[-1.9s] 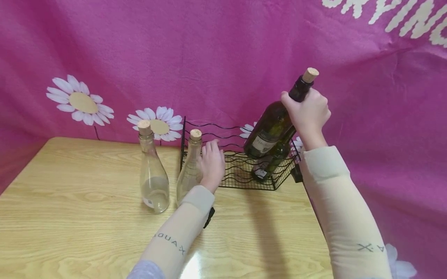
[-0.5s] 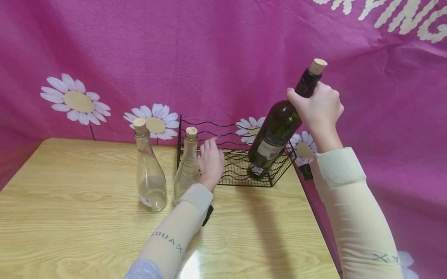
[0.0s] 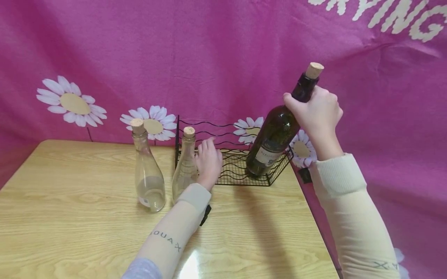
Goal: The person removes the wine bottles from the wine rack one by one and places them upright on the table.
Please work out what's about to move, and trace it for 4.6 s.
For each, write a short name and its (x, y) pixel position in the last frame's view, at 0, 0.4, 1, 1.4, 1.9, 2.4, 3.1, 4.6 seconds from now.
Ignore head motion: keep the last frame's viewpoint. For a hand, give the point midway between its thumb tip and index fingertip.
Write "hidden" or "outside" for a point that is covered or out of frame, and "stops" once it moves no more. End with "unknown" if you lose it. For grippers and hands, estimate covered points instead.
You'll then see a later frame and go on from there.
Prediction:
wide dark green wine bottle: (277, 130) (271, 135) (266, 142) (264, 148) (256, 157) (251, 160) (243, 166) (226, 176)
left hand: (220, 144) (219, 143) (243, 135) (250, 143) (244, 153) (239, 157) (232, 163) (220, 172)
right hand: (295, 99) (287, 104) (281, 113) (275, 121) (267, 130) (261, 137) (252, 143) (234, 156)

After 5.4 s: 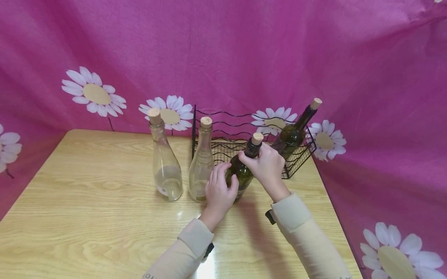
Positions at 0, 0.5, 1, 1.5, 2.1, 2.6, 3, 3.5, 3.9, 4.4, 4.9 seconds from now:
left hand: (235, 169) (234, 170) (234, 171) (235, 171) (235, 172) (235, 171) (234, 170) (233, 171) (233, 170) (235, 169) (245, 166)
right hand: (249, 152) (248, 153) (247, 153) (247, 153) (245, 152) (245, 152) (243, 150) (242, 148) (242, 149) (254, 146) (280, 144)

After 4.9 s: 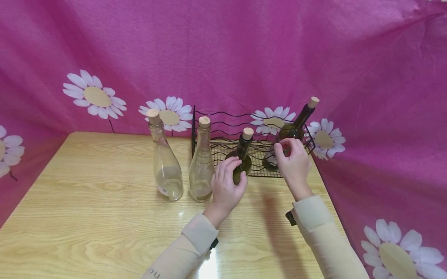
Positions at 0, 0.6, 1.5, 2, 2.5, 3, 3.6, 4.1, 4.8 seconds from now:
left hand: (244, 165) (262, 164) (278, 154) (278, 147) (276, 143) (275, 142) (275, 144) stops
right hand: (278, 143) (293, 144) (307, 144) (308, 142) (309, 139) (310, 134) (309, 131) (306, 131) (302, 123)

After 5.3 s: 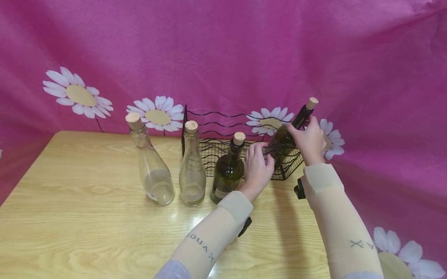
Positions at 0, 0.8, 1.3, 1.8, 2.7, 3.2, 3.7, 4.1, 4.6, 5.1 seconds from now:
slim dark green wine bottle: (286, 137) (285, 138) (286, 138) (286, 139) (289, 141) (290, 140) (293, 136) (293, 135) (294, 132) (298, 128)
left hand: (268, 149) (269, 150) (269, 152) (269, 153) (270, 156) (270, 157) stops
right hand: (295, 121) (293, 124) (292, 125) (294, 126) (297, 128) (297, 126) (301, 120) (301, 118) (303, 115) (310, 109)

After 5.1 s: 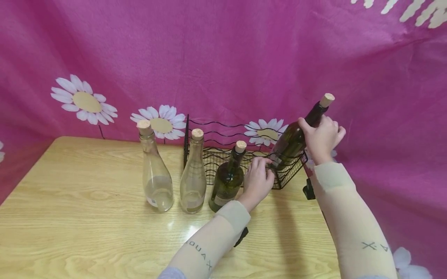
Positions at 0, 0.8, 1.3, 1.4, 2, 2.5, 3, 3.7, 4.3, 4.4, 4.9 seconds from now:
slim dark green wine bottle: (294, 139) (304, 128) (311, 121) (314, 119) (316, 126) (306, 140) (301, 150) (295, 163) (291, 170) (290, 171) (286, 176)
left hand: (271, 165) (272, 165) (273, 165) (273, 165) (274, 160) (284, 148) (289, 142) (288, 151) (282, 160) (281, 161) (276, 169)
right hand: (305, 121) (318, 107) (328, 98) (331, 96) (332, 98) (320, 112) (312, 126) (304, 139) (299, 148) (298, 148) (293, 157)

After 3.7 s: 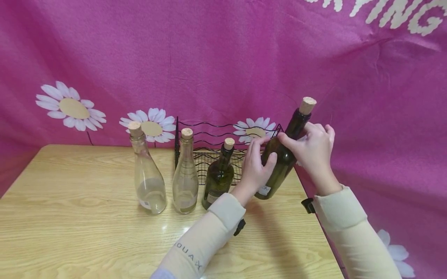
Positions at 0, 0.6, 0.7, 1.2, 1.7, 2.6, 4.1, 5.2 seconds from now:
slim dark green wine bottle: (280, 157) (277, 164) (276, 165) (273, 170) (268, 172) (261, 176) (256, 177) (255, 175)
left hand: (273, 146) (268, 155) (268, 156) (264, 164) (259, 167) (254, 172) (250, 178) (251, 178)
right hand: (287, 134) (283, 142) (282, 143) (279, 152) (273, 154) (265, 161) (260, 163) (259, 159)

